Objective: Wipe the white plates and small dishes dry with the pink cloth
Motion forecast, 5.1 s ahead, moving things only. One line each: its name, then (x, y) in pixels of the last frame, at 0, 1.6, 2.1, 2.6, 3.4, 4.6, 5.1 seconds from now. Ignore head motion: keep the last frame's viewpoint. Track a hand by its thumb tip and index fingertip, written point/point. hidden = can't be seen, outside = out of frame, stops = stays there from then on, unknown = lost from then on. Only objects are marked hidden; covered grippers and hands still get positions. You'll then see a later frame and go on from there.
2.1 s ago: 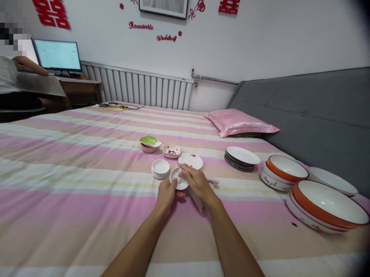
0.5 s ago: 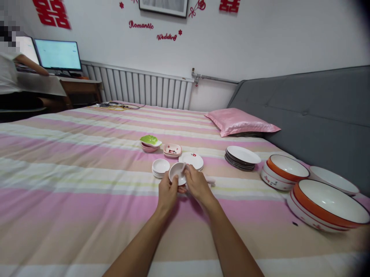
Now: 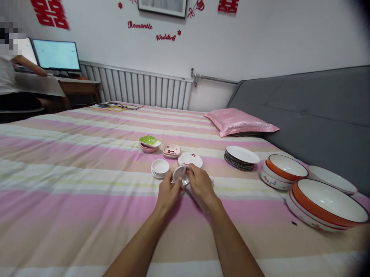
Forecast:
left hand: (182, 178)/(181, 174) (185, 180)/(174, 160) (188, 187)/(180, 165) (186, 184)/(177, 165) (185, 180)/(180, 163) stops
right hand: (190, 171)/(185, 171) (192, 164)/(189, 167) (185, 172)/(181, 168) (186, 179)/(181, 178) (183, 175)/(182, 170) (187, 180)/(183, 179) (184, 178)/(181, 177)

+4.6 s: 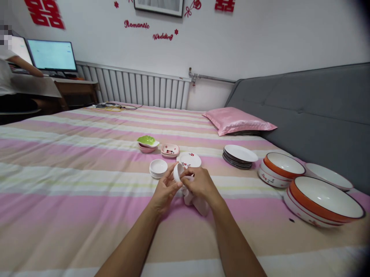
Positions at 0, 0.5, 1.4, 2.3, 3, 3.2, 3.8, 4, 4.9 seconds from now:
pale pink cloth: (195, 198) (195, 198) (190, 194) (192, 193) (193, 192) (193, 192) (192, 194) (192, 194) (192, 190)
left hand: (182, 182)/(176, 163) (181, 181)/(179, 164) (179, 182)/(171, 164) (181, 183)/(174, 165) (179, 175)/(178, 166) (182, 178)/(182, 170) (186, 184)/(187, 178) (187, 184)/(187, 179) (179, 175)/(180, 169)
right hand: (184, 179)/(180, 179) (181, 178)/(178, 177) (179, 176)/(178, 170) (182, 171)/(185, 169) (191, 165)/(193, 163) (191, 164)/(193, 164) (183, 170)/(187, 168) (183, 170)/(187, 168) (188, 165)/(187, 163)

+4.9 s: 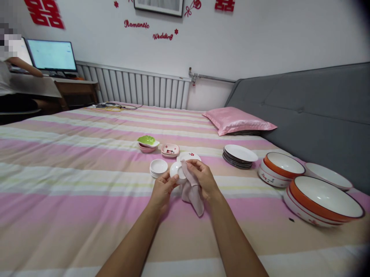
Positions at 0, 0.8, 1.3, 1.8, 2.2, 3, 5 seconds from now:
left hand: (179, 175)/(180, 169) (178, 174)/(181, 169) (177, 174)/(180, 169) (178, 174)/(181, 169) (176, 173)/(178, 169) (171, 171)/(171, 169) (165, 169)/(170, 163)
right hand: (188, 164)/(187, 163) (184, 169)/(186, 163) (183, 171)/(185, 163) (183, 168)/(185, 162) (186, 164)/(188, 159) (187, 182)/(181, 176) (200, 159)/(198, 160)

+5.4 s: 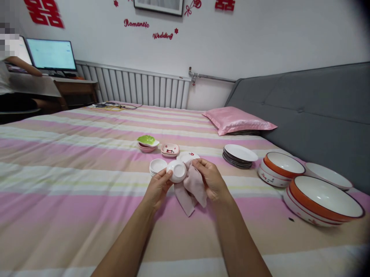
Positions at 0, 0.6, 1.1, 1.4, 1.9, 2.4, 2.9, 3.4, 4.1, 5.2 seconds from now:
small white round dish: (176, 171) (175, 173) (176, 173) (176, 172) (174, 169) (169, 167) (173, 168) (173, 168) (172, 174) (174, 178)
pale pink cloth: (191, 189) (187, 194) (187, 193) (187, 192) (185, 193) (185, 193) (184, 195) (184, 196) (185, 191) (182, 202)
left hand: (173, 171)/(176, 167) (175, 173)/(176, 170) (175, 173)/(178, 169) (174, 173)/(176, 169) (169, 170)/(171, 166) (163, 167)/(164, 162) (165, 168)/(169, 163) (164, 168)/(168, 164) (162, 166)/(168, 164) (172, 170)/(179, 170)
right hand: (193, 161)/(192, 163) (179, 175)/(174, 173) (181, 169)/(185, 168) (183, 166)/(186, 162) (181, 170)/(184, 158) (182, 170)/(182, 169) (173, 173)/(172, 171) (173, 176)/(173, 172) (183, 171)/(182, 163) (181, 171)/(181, 167)

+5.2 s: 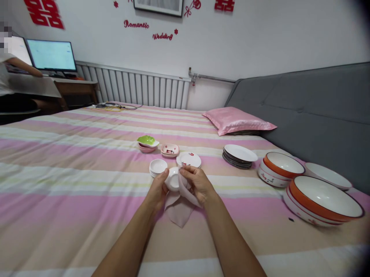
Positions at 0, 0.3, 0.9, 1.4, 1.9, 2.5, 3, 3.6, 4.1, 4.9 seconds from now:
small white round dish: (174, 178) (178, 170) (175, 174) (174, 172) (175, 172) (178, 186) (178, 172) (179, 176) (180, 186) (179, 184)
left hand: (171, 170)/(179, 170) (182, 176)/(183, 170) (177, 178)/(177, 173) (176, 173)/(172, 165) (175, 173)/(171, 163) (182, 187)/(184, 173) (181, 175)/(180, 174) (181, 178)/(181, 174) (184, 189)/(182, 189) (185, 184)/(183, 177)
right hand: (181, 171)/(181, 168) (186, 164)/(188, 161) (187, 163)/(187, 163) (183, 169)/(183, 167) (184, 169)/(183, 168) (183, 180)/(182, 179) (188, 166)/(189, 165) (187, 173)/(188, 172) (182, 183)/(182, 183) (187, 180)/(188, 179)

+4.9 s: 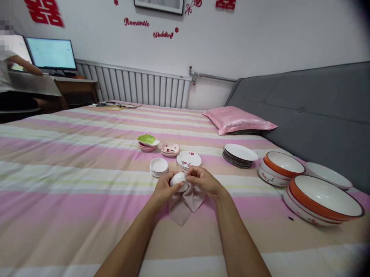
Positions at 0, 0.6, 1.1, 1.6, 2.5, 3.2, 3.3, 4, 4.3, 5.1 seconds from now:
small white round dish: (179, 182) (176, 185) (155, 219) (151, 221) (144, 238) (147, 221) (147, 218) (150, 204) (150, 203) (144, 222)
pale pink cloth: (186, 202) (185, 205) (191, 204) (184, 209) (183, 207) (169, 211) (170, 209) (174, 208) (172, 208) (170, 205)
left hand: (185, 183)/(184, 176) (182, 186)/(180, 181) (153, 213)/(154, 209) (145, 218)/(146, 213) (144, 245)/(147, 229) (147, 221)/(150, 211) (149, 220)/(152, 209) (155, 220)/(157, 204) (153, 227)/(152, 214) (156, 239)/(143, 202)
right hand: (187, 179)/(188, 178) (180, 182)/(179, 180) (175, 206)/(170, 198) (182, 209)/(184, 198) (187, 213)/(185, 224) (128, 220)/(120, 215) (133, 212)/(125, 210) (152, 202)/(147, 197) (147, 211)/(143, 203) (151, 201)/(141, 212)

